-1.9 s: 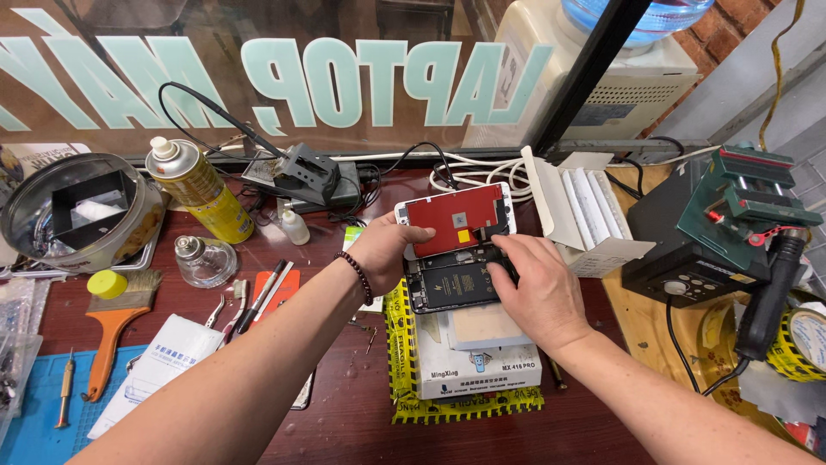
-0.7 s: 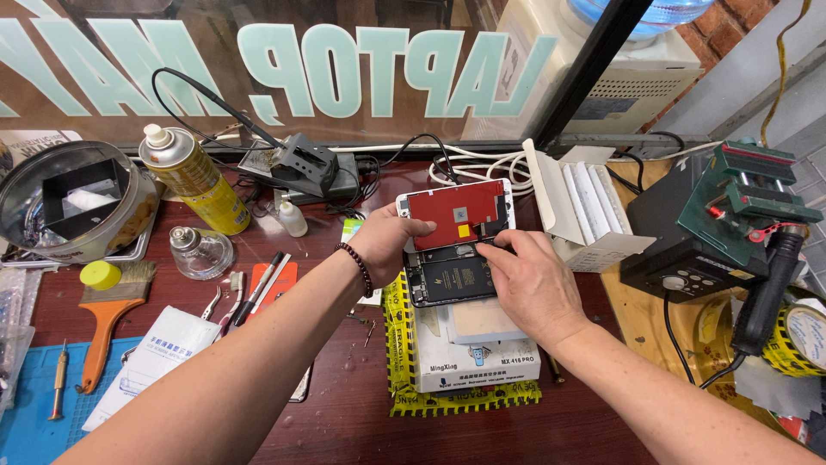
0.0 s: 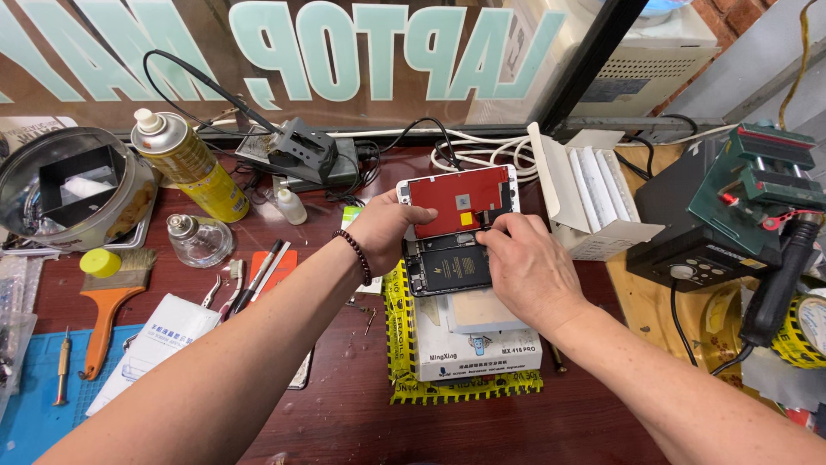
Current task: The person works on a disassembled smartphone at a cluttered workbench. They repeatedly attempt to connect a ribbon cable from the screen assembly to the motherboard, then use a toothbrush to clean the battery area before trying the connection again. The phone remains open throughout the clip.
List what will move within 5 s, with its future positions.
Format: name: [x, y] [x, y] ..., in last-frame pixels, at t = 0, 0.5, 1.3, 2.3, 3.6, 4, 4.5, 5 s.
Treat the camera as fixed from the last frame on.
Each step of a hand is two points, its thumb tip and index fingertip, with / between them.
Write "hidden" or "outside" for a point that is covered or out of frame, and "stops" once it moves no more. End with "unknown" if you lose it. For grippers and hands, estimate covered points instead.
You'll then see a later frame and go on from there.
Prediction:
white phone screen assembly with red backing: [458, 201] [455, 202] [430, 192] [441, 156] [435, 165] [463, 162] [479, 194] [397, 191]
open black phone body with battery: [463, 265] [463, 265] [467, 268] [476, 244] [477, 278] [470, 272] stops
left hand: [432, 212]/[436, 196] [428, 211]/[433, 197] [399, 206]/[404, 196] [399, 174]/[413, 167] [397, 176]/[399, 174] [428, 177]/[430, 151] [371, 196]/[376, 204] [183, 301]/[159, 287]
right hand: [490, 251]/[482, 241] [495, 249]/[494, 222] [515, 232]/[510, 232] [552, 200]/[539, 200] [529, 239]/[517, 244] [554, 188]/[538, 195] [538, 179]/[517, 177] [456, 174]/[440, 175]

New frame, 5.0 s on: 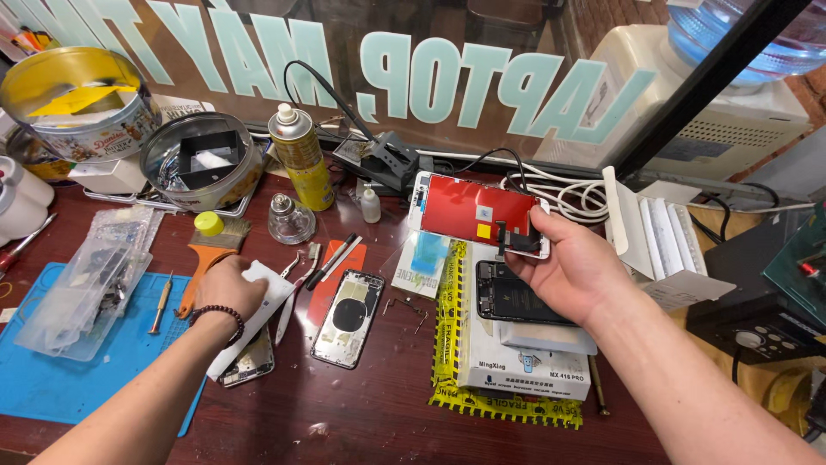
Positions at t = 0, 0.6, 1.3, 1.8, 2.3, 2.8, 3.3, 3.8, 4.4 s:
white phone screen assembly with red backing: [479, 214] [516, 208] [535, 199] [540, 202] [546, 209] [538, 232] [529, 243] stops
left hand: [263, 280]/[246, 264] [466, 166]/[494, 165] [447, 161]/[479, 166] [456, 169]/[461, 187] [469, 182]/[487, 192] [502, 227]/[510, 220] [494, 241]/[501, 233] stops
right hand: [538, 208]/[521, 206] [553, 242]/[527, 245] [601, 217]/[595, 193] [614, 211]/[598, 188] [630, 218]/[595, 204] [623, 245]/[618, 232] [580, 292]/[574, 277] [573, 301]/[559, 282] [576, 305]/[555, 283]

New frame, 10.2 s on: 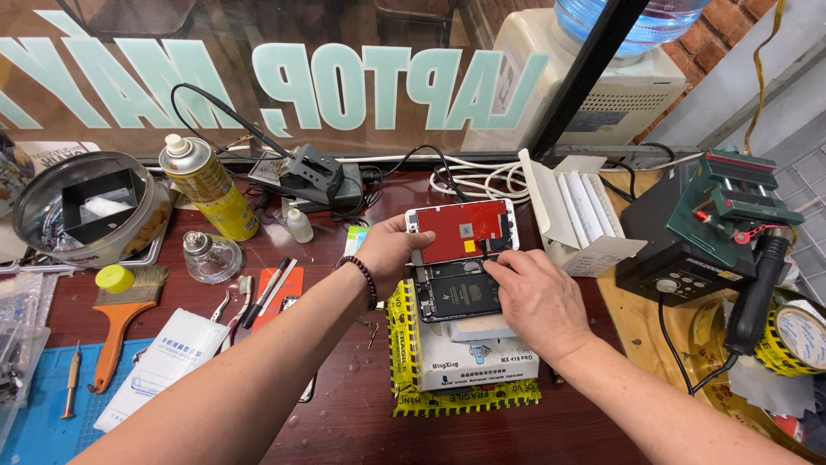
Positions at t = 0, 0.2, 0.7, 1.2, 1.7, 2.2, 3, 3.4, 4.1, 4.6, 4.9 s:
right hand: [505, 285]/[490, 265] [502, 284]/[490, 266] [505, 276]/[501, 256] [505, 277]/[499, 258] [505, 284]/[490, 266] [504, 284]/[490, 267] [503, 277]/[495, 254] [502, 278]/[500, 252] [501, 281]/[489, 265] stops

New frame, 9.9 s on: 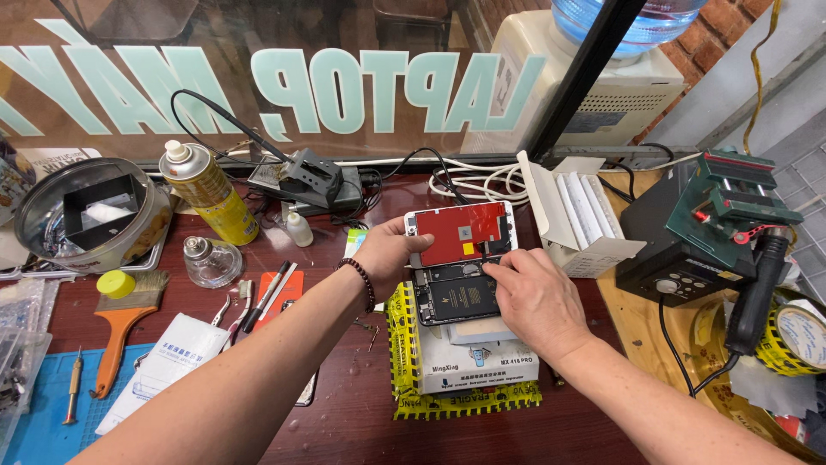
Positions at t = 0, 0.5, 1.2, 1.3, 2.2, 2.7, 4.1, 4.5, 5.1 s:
left hand: [431, 237]/[436, 227] [432, 238]/[435, 228] [437, 233]/[443, 228] [440, 235]/[447, 231] [439, 248]/[446, 238] stops
right hand: [501, 283]/[489, 270] [499, 285]/[488, 269] [505, 265]/[498, 234] [501, 270]/[490, 247] [513, 286]/[488, 268] [506, 287]/[483, 271] [508, 292]/[490, 271] stops

